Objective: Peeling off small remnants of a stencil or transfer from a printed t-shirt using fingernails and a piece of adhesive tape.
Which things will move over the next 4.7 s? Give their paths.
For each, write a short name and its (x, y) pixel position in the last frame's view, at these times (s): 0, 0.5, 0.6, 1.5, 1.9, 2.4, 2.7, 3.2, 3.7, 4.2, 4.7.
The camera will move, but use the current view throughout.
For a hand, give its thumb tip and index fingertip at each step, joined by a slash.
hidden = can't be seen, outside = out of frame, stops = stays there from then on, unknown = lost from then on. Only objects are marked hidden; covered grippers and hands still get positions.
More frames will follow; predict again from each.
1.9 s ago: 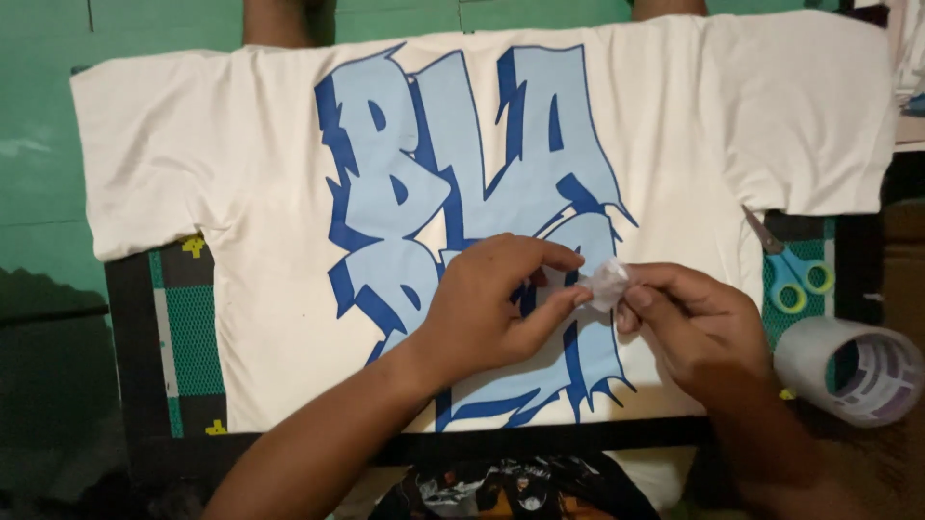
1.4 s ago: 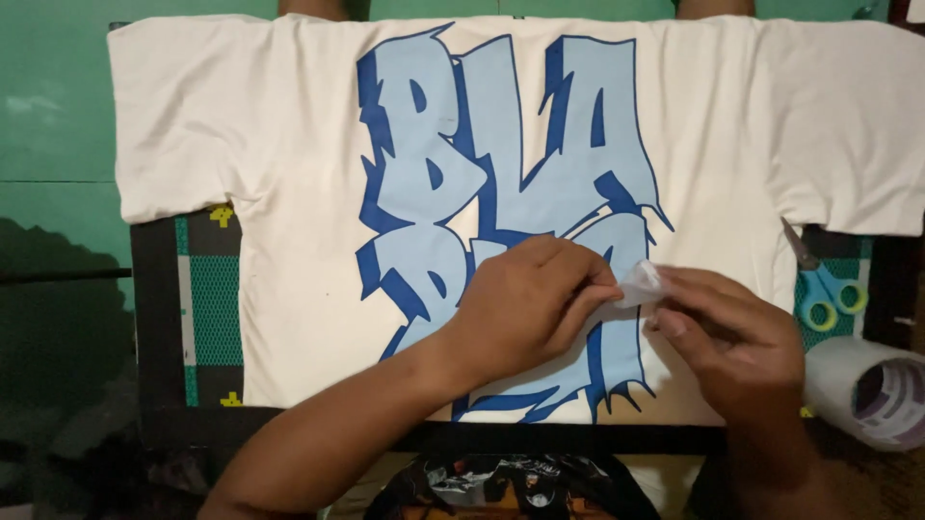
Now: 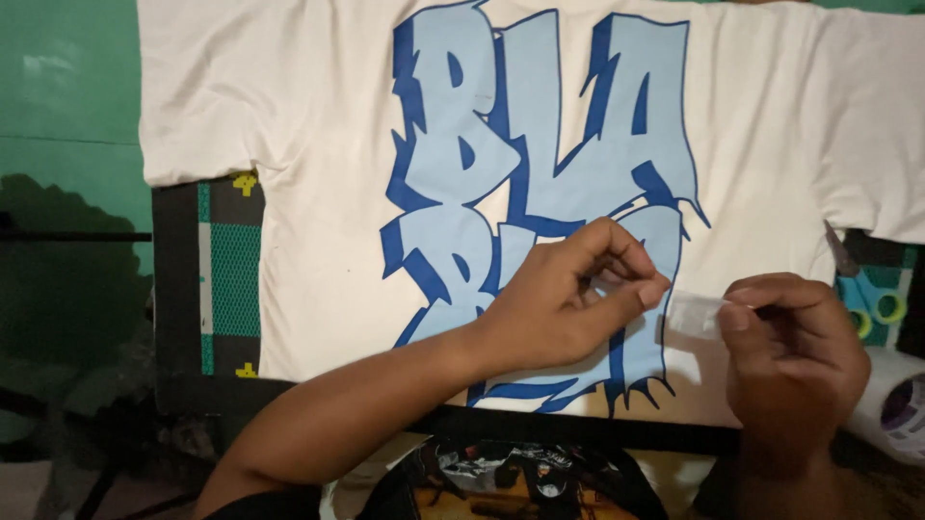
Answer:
small piece of clear adhesive tape: (697, 315) (696, 318) (683, 302) (711, 289) (695, 288) (675, 287) (684, 292) (699, 298) (687, 298) (691, 312) (679, 295)
left hand: (654, 295)/(646, 279) (662, 312)/(655, 314) (650, 297)/(647, 299) (694, 316)/(687, 268) (674, 346)/(701, 234) (674, 346)/(700, 232) (663, 346)/(698, 231) (668, 355)/(702, 233) (665, 351)/(702, 232) (670, 356)/(700, 232) (682, 354)/(703, 234)
right hand: (729, 317)/(750, 301) (703, 338)/(755, 257) (721, 331)/(763, 295) (731, 292)/(734, 306) (719, 297)/(726, 281) (680, 331)/(670, 291) (678, 329)/(676, 296) (718, 316)/(714, 305) (689, 339)/(679, 297) (705, 348)/(690, 323) (696, 327)/(676, 306)

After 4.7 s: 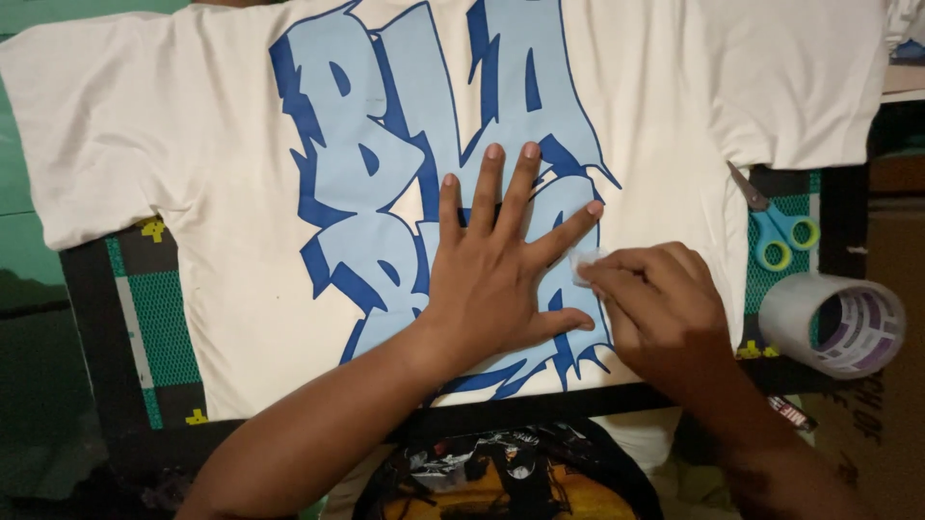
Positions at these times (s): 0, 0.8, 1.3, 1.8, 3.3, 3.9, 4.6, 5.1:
left hand: (603, 317)/(595, 200) (596, 321)/(593, 199) (593, 319)/(593, 199) (592, 324)/(592, 197) stops
right hand: (607, 289)/(583, 273) (592, 282)/(617, 256) (596, 286)/(583, 258) (605, 293)/(584, 266) (611, 284)/(591, 265) (600, 272)/(589, 266) (589, 272)/(582, 247) (599, 305)/(580, 261)

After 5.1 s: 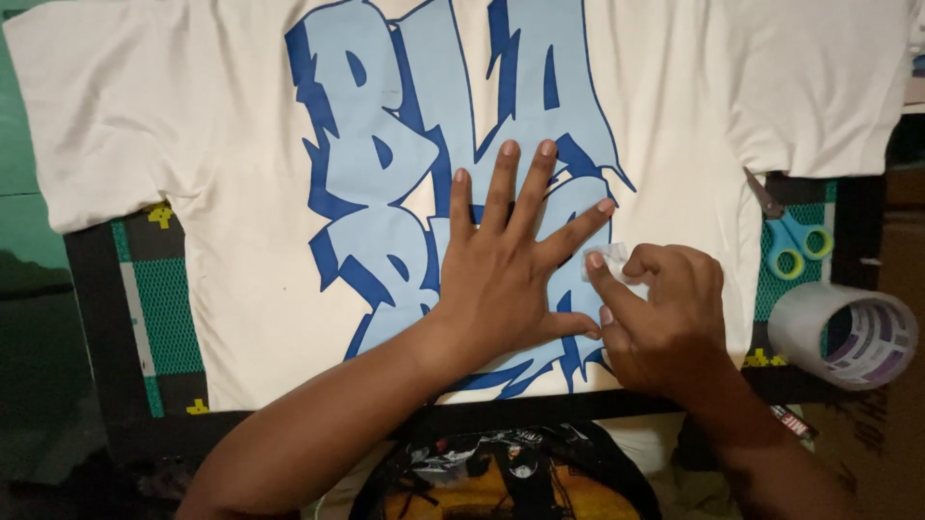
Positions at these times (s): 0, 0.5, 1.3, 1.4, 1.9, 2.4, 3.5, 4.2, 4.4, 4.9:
small piece of clear adhesive tape: (608, 260) (607, 268) (612, 287) (610, 294) (689, 233) (717, 163) (659, 235) (662, 235) (663, 237) (669, 236)
left hand: (599, 331)/(607, 195) (603, 329)/(607, 195) (598, 329)/(606, 192) (599, 329)/(606, 194) (611, 323)/(609, 194) (570, 328)/(543, 217) (533, 371)/(534, 318) (574, 327)/(565, 255) (611, 360)/(585, 262) (519, 380)/(519, 327)
right hand: (611, 305)/(593, 260) (614, 317)/(596, 275) (618, 344)/(596, 299) (619, 346)/(601, 309) (617, 309)/(699, 235) (658, 219)/(719, 162) (646, 251)/(677, 235) (660, 250)/(678, 223) stops

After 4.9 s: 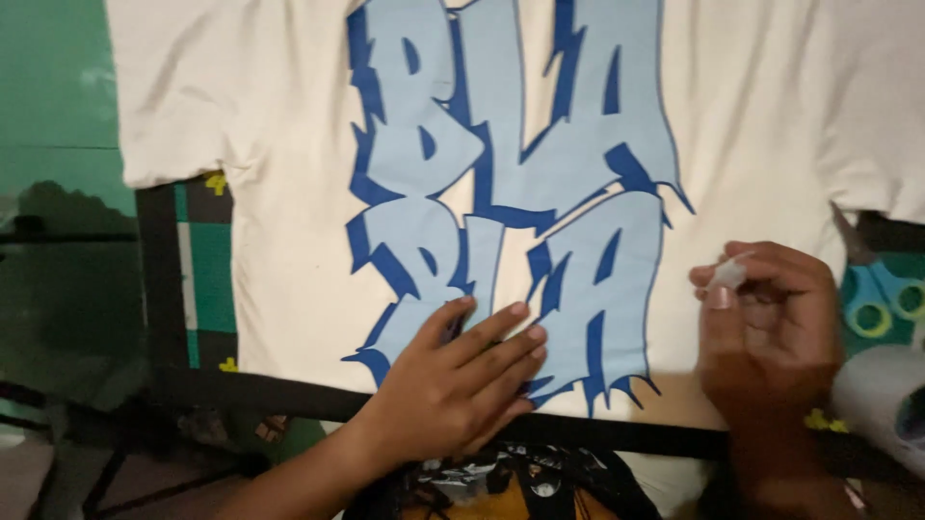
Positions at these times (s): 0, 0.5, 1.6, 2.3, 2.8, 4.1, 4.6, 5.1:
small piece of clear adhesive tape: (728, 274) (724, 267) (713, 268) (608, 324) (619, 322) (715, 299) (714, 304) (713, 312)
left hand: (536, 401)/(545, 347) (599, 404)/(603, 305) (586, 361)/(591, 330) (595, 356)/(592, 261) (591, 365)/(584, 263) (627, 463)/(652, 379) (613, 339)/(648, 261) (519, 358)/(532, 285)
right hand: (720, 294)/(747, 263) (712, 286)/(739, 262) (710, 281)/(726, 262) (619, 347)/(602, 319) (642, 337)/(623, 319) (733, 319)/(729, 302) (733, 323)/(729, 305) (731, 313)/(734, 315)

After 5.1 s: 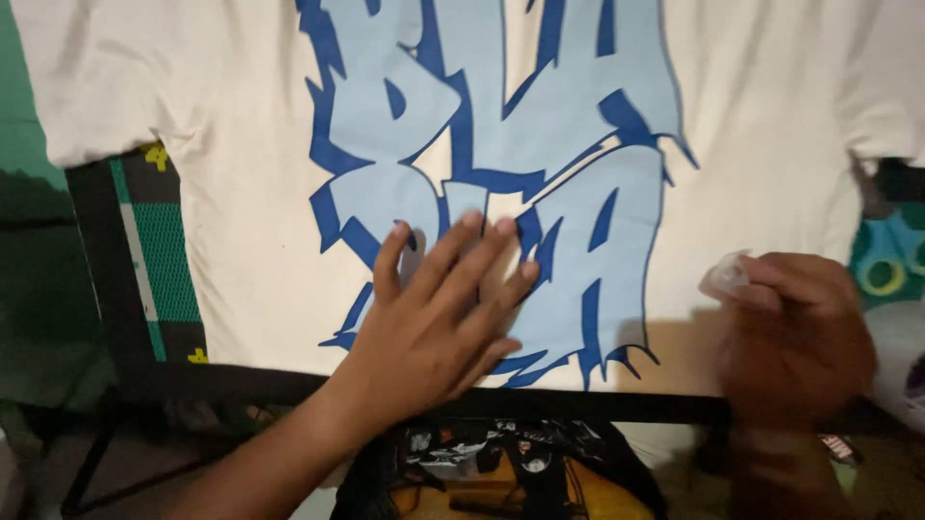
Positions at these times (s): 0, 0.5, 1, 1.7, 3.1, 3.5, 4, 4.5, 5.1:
small piece of clear adhesive tape: (727, 274) (730, 275) (737, 276) (620, 301) (453, 234) (464, 237) (460, 227) (468, 235) (455, 213)
left hand: (521, 333)/(533, 254) (432, 365)/(422, 362) (461, 373)/(461, 311) (448, 421)/(462, 354) (462, 294)/(427, 180) (475, 297)/(424, 178) (479, 312)/(421, 180) (470, 304)/(422, 177) (475, 310)/(415, 178)
right hand: (746, 274)/(750, 276) (748, 277)/(752, 274) (759, 282)/(761, 279) (637, 307)/(640, 291) (463, 256)/(452, 241) (469, 282)/(450, 243) (503, 241)/(471, 216) (474, 275)/(452, 247) (495, 211)/(459, 198)

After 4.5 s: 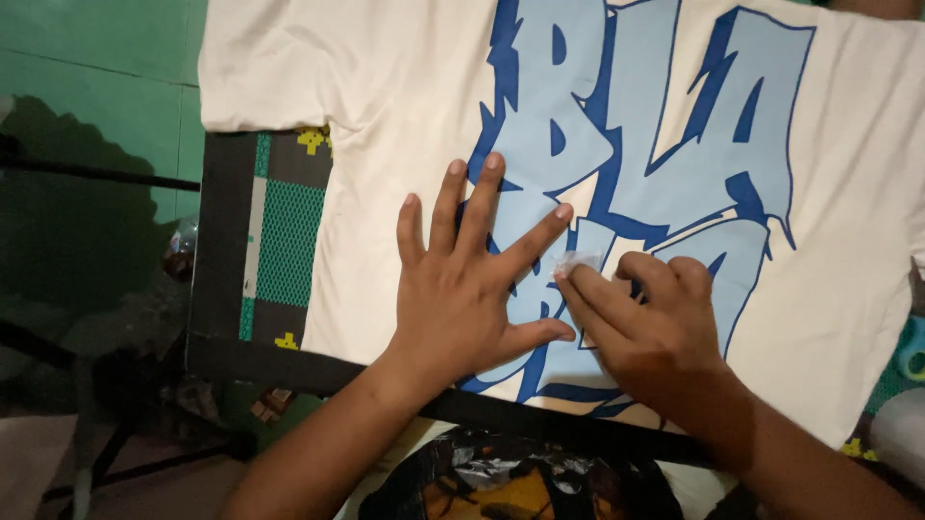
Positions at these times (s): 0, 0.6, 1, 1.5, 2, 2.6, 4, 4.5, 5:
small piece of clear adhesive tape: (577, 266) (587, 245) (566, 275) (596, 254) (567, 289) (564, 292) (655, 230) (662, 225) (660, 223)
left hand: (584, 327)/(564, 208) (585, 334)/(560, 208) (578, 323)/(550, 199) (577, 339)/(539, 199) (578, 334)/(538, 196) (579, 339)/(537, 198) (567, 368)/(540, 298) (519, 346)/(522, 224) (504, 273)/(505, 174)
right hand: (572, 303)/(562, 274) (625, 251)/(597, 233) (584, 301)/(567, 279) (627, 258)/(613, 239) (591, 310)/(566, 298) (581, 313)/(561, 296) (649, 262)/(686, 219) (652, 253)/(693, 209) (655, 247)/(683, 206)

